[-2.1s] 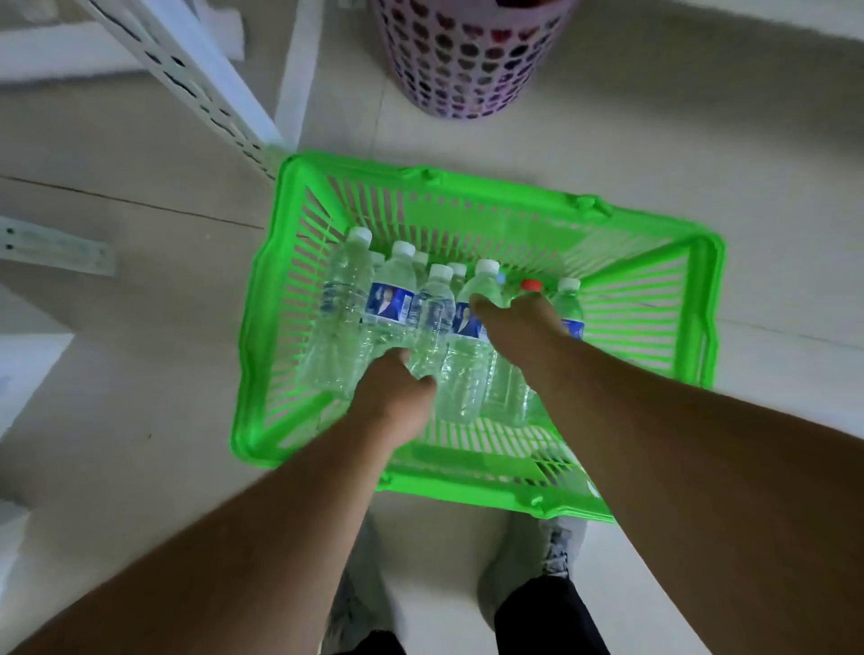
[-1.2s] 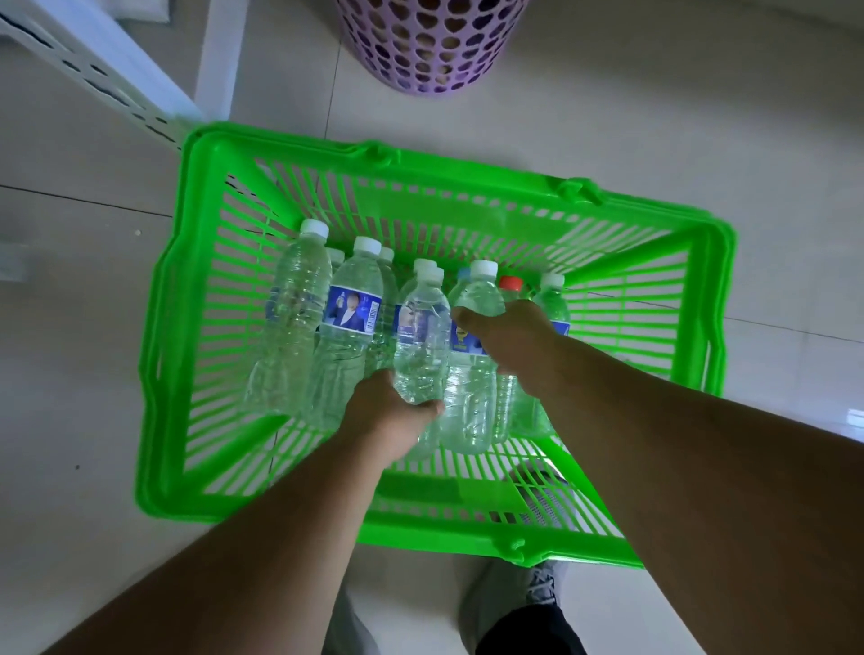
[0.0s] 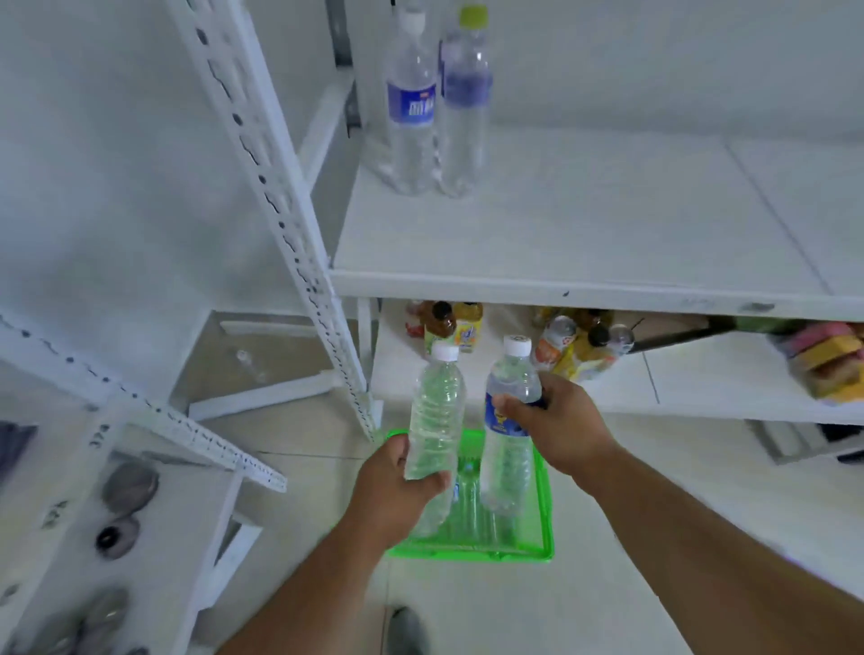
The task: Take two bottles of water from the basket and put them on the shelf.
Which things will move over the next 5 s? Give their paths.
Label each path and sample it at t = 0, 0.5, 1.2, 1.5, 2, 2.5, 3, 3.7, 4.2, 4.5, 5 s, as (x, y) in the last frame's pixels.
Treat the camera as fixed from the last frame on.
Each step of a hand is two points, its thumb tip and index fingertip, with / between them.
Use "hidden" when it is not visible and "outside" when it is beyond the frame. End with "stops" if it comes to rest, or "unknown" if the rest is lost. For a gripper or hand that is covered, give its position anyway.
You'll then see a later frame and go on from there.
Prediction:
clear water bottle with white cap and pale label: (433, 435) (420, 412) (396, 239) (406, 199) (410, 170) (411, 171) (413, 171) (412, 166) (408, 155) stops
blue-label water bottle with white cap: (509, 425) (632, 373) (540, 201) (505, 156) (486, 151) (472, 155) (470, 158) (469, 167) (463, 157) stops
left hand: (444, 481)/(432, 458) (464, 539)/(433, 470) (416, 299)/(397, 253) (414, 236)/(391, 194) (421, 198)/(399, 166) (425, 188)/(408, 156) (424, 180)/(405, 157) (422, 188)/(408, 156) (432, 228)/(413, 175) (468, 316)/(456, 255) (488, 503)/(459, 434)
right hand: (496, 397)/(503, 389) (646, 318)/(648, 296) (532, 129)/(542, 118) (488, 100)/(503, 85) (473, 97)/(482, 68) (464, 116)/(476, 79) (462, 112)/(471, 76) (468, 128)/(487, 113) (478, 226)/(510, 183) (524, 315)/(544, 249) (550, 482)/(562, 411)

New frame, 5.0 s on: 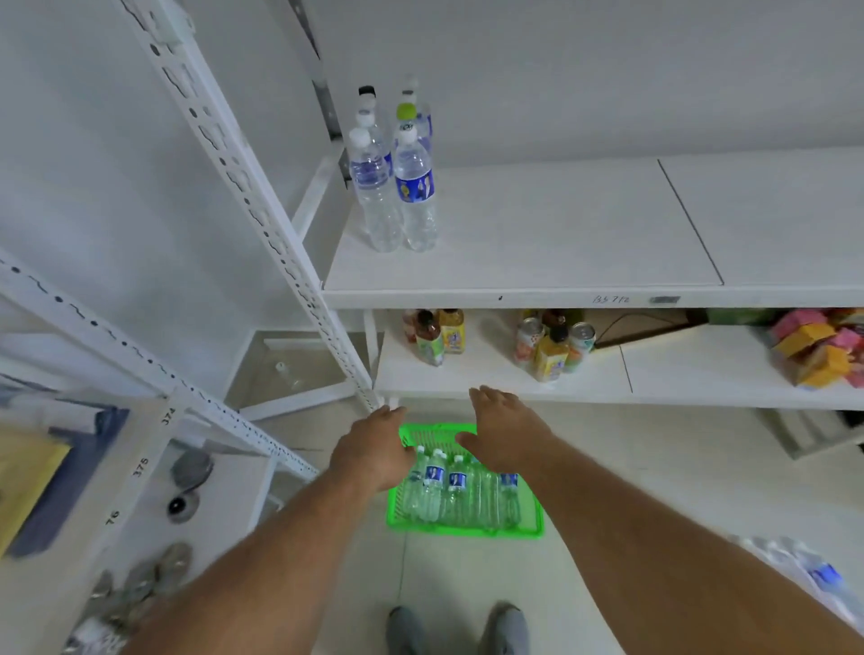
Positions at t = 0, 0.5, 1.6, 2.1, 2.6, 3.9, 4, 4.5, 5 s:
clear ribbed water bottle with white cap: (414, 483) (414, 483) (414, 483) (414, 483) (429, 478) (387, 424) (374, 416) (315, 382) (359, 316)
blue-label water bottle with white cap: (433, 485) (433, 485) (433, 485) (433, 485) (443, 478) (417, 407) (404, 398) (356, 361) (423, 288)
left hand: (414, 447)/(402, 403) (389, 484)/(381, 454) (418, 481)/(410, 474) (423, 492)/(415, 487) (436, 488)/(417, 487) (394, 452)/(389, 437) (382, 448)/(376, 430) (328, 427)/(318, 393) (384, 357)/(363, 328)
right hand: (456, 431)/(476, 385) (438, 471)/(463, 440) (435, 466)/(451, 466) (427, 466)/(444, 473) (441, 463)/(450, 476) (419, 394)/(424, 390) (403, 380)/(415, 376) (361, 322)/(380, 311) (408, 260)/(425, 246)

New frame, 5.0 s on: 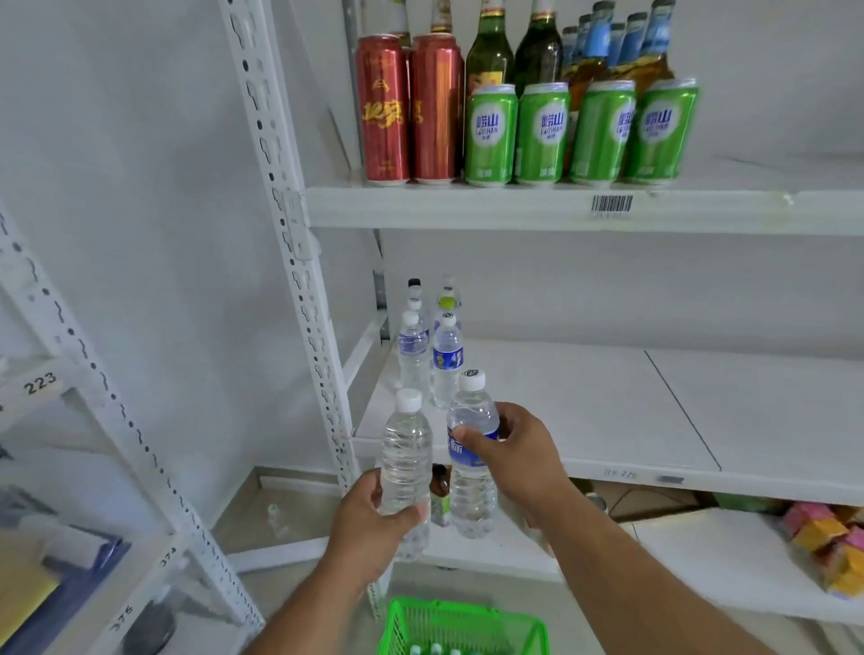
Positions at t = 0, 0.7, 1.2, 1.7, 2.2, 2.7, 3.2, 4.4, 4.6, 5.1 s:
clear ribbed water bottle with white cap: (406, 470) (408, 406) (399, 372) (403, 370) (406, 371) stops
blue-label water bottle with white cap: (473, 454) (461, 396) (446, 372) (437, 370) (438, 370) (439, 369) (444, 378) stops
left hand: (425, 512)/(408, 482) (420, 440)/(408, 420) (410, 403)/(398, 385) (414, 399)/(405, 381) (418, 397)/(409, 377) (419, 398)/(408, 378) (408, 407)/(391, 387) outside/(426, 628) outside/(412, 639) outside/(428, 613)
right hand: (458, 428)/(469, 416) (451, 382)/(458, 374) (440, 365)/(450, 356) (431, 366)/(440, 356) (430, 367)/(439, 353) (433, 372)/(441, 347) (439, 393)/(471, 380) outside/(522, 645) outside outside

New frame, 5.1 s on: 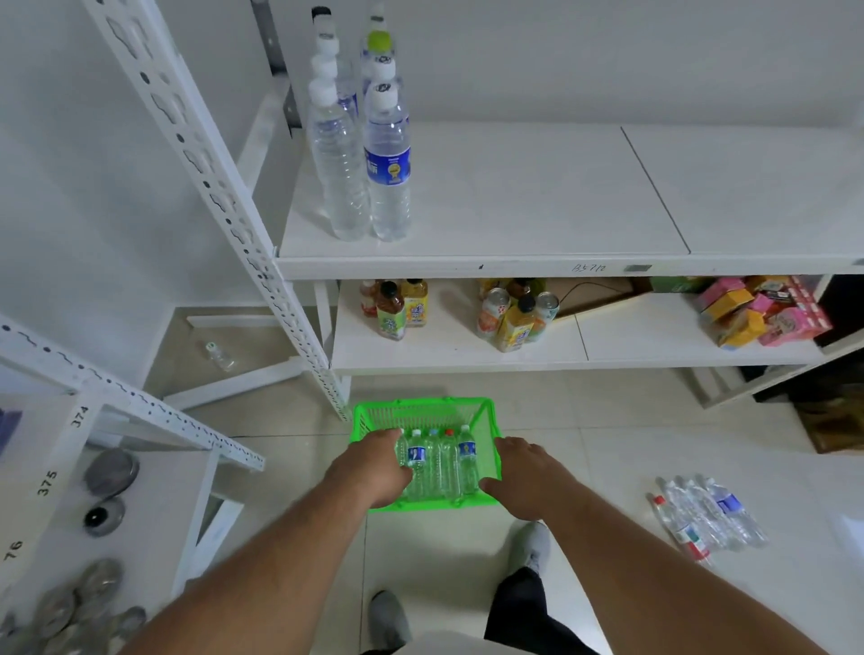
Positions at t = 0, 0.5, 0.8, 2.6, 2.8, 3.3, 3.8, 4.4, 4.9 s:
clear water bottle with red cap: (450, 463) (450, 463) (450, 463) (448, 463) (439, 455) (425, 405) (422, 382) (486, 346) (561, 276)
blue-label water bottle with white cap: (467, 459) (467, 459) (467, 459) (466, 455) (459, 448) (461, 396) (494, 362) (588, 317) (648, 251)
left hand: (410, 467)/(397, 422) (451, 449)/(427, 429) (444, 459)/(426, 448) (462, 470)/(446, 471) (456, 465)/(444, 464) (443, 431)/(433, 417) (448, 422)/(426, 388) (516, 396)/(486, 344) (587, 322)/(557, 282)
right hand: (480, 477)/(499, 440) (505, 438)/(512, 417) (478, 440)/(490, 427) (452, 437)/(459, 443) (448, 433)/(453, 437) (448, 381)/(453, 382) (480, 342)/(489, 333) (584, 290)/(588, 274) (656, 218)/(653, 204)

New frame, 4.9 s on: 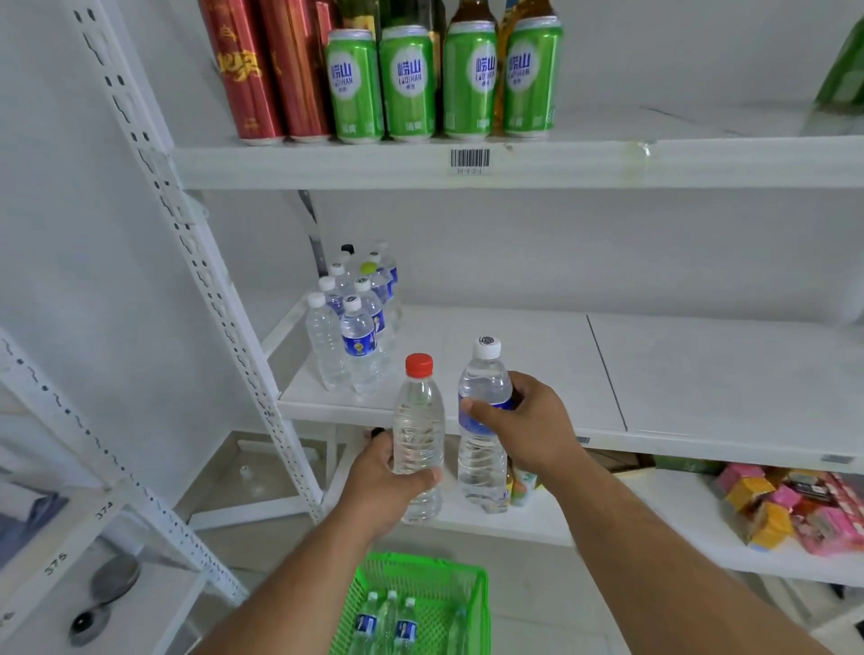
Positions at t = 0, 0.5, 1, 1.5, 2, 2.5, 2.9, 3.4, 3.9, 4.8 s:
clear water bottle with red cap: (419, 438) (419, 377) (418, 335) (428, 301) (432, 284) stops
blue-label water bottle with white cap: (485, 425) (475, 366) (471, 331) (466, 304) (462, 288) stops
left hand: (437, 478)/(423, 442) (430, 405)/(417, 379) (431, 357)/(419, 336) (442, 318)/(430, 302) (441, 298)/(428, 286) (441, 297)/(424, 283) (441, 308)/(423, 295) (422, 351)/(430, 317) (400, 420)/(408, 382) (328, 591)/(341, 551)
right hand: (470, 402)/(476, 391) (456, 345)/(465, 336) (455, 312)/(460, 305) (454, 289)/(459, 281) (459, 277)/(461, 283) (454, 277)/(456, 269) (455, 287)/(479, 278) (437, 353)/(459, 333) (431, 420)/(453, 395) (388, 590)/(423, 561)

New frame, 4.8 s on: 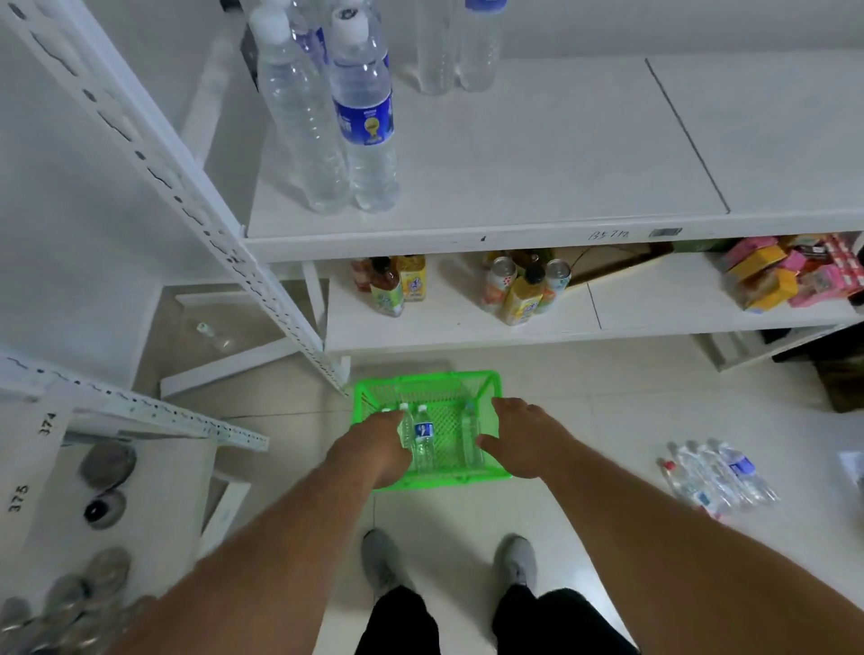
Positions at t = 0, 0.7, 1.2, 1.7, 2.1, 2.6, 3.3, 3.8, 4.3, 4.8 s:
blue-label water bottle with white cap: (424, 438) (424, 438) (424, 438) (431, 433) (440, 434) (430, 413) (400, 404) (436, 425) (644, 284) (609, 156)
clear water bottle with light blue cap: (470, 432) (470, 432) (470, 432) (458, 433) (456, 434) (450, 408) (469, 386) (644, 415) outside (799, 76)
left hand: (404, 450)/(398, 404) (427, 448)/(415, 435) (437, 452)/(426, 439) (434, 442)/(420, 436) (449, 446)/(431, 445) (440, 429)/(424, 437) (422, 439)/(407, 409) (453, 446)/(428, 392) (614, 338)/(585, 291) (586, 229)/(561, 190)
right hand: (476, 435)/(499, 396) (460, 429)/(477, 421) (464, 429)/(472, 422) (451, 421)/(467, 419) (448, 420)/(459, 424) (442, 394)/(452, 398) (458, 340)/(471, 336) (577, 287)/(596, 259) (775, 142)/(772, 123) (715, 45)/(711, 34)

